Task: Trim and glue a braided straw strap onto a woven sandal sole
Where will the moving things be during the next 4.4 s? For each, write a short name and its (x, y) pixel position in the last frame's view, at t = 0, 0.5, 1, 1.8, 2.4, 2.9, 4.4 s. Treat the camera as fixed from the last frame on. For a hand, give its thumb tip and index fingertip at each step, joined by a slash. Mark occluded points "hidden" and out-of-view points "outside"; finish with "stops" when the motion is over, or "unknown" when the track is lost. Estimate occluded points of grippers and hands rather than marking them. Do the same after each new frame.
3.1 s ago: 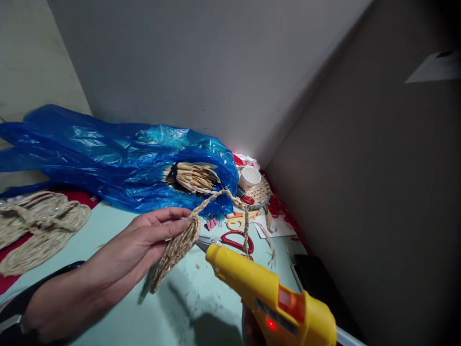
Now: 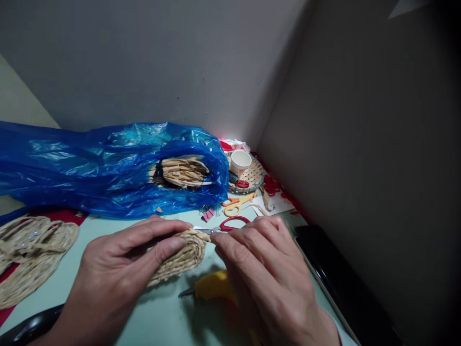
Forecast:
woven straw sandal sole: (179, 258) (178, 256) (174, 254) (170, 258) (179, 269) (189, 282) hidden
braided straw strap: (205, 237) (205, 236) (288, 298) (285, 301) (290, 310) (309, 326) (246, 277)
left hand: (184, 236)/(182, 230) (184, 233)/(184, 228) (185, 227)/(185, 221) (189, 224)/(180, 217) (194, 228)/(187, 218) (194, 230)/(192, 220) (214, 216)/(215, 206)
right hand: (230, 248)/(213, 243) (217, 247)/(208, 239) (204, 255)/(197, 234) (202, 253)/(194, 228) (206, 241)/(191, 226) (206, 240)/(190, 232) (129, 331)/(81, 312)

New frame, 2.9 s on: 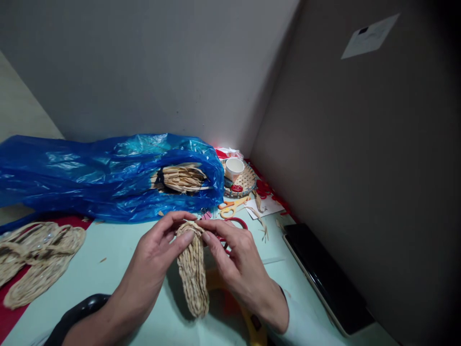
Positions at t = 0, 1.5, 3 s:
braided straw strap: (287, 294) (240, 266) (236, 275)
left hand: (195, 226)/(193, 219) (212, 216)/(212, 207) (203, 216)/(213, 221)
right hand: (205, 234)/(191, 228) (144, 307)/(112, 285) (152, 319)/(145, 331)

